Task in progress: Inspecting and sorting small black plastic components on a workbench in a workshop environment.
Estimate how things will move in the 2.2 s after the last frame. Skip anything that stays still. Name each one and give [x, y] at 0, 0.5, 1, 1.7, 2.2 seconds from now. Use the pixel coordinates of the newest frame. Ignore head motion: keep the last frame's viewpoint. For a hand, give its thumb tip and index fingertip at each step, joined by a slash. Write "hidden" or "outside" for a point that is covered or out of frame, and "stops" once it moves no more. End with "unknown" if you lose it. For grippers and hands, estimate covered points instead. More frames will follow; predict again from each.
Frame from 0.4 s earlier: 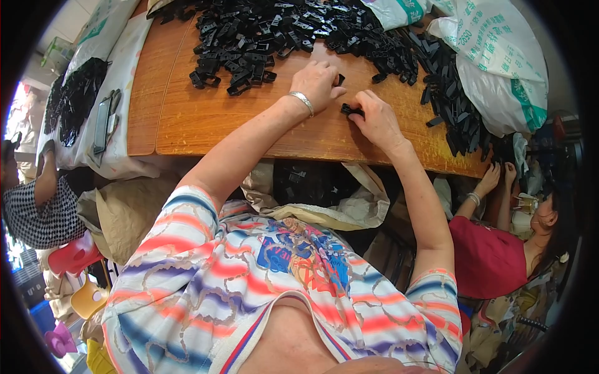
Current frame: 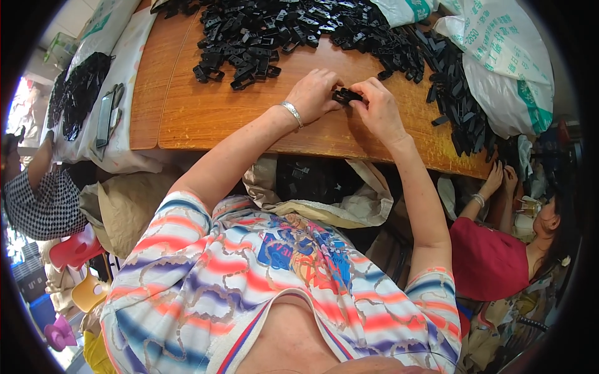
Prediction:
black plastic buckle frame: [341, 95] [335, 96] [299, 175] hidden hidden
black plastic clip: [354, 96] [342, 100] [304, 177] hidden hidden
black plastic buckle frame: hidden hidden hidden [320, 86] [329, 99]
left hand: [338, 101]/[339, 86] [332, 101]/[331, 89] [269, 86]/[269, 59] [316, 91]/[318, 79] [321, 102]/[323, 89]
right hand: [354, 101]/[352, 88] [348, 106]/[342, 92] [309, 187]/[306, 172] [347, 139]/[346, 134] [384, 82]/[385, 73]

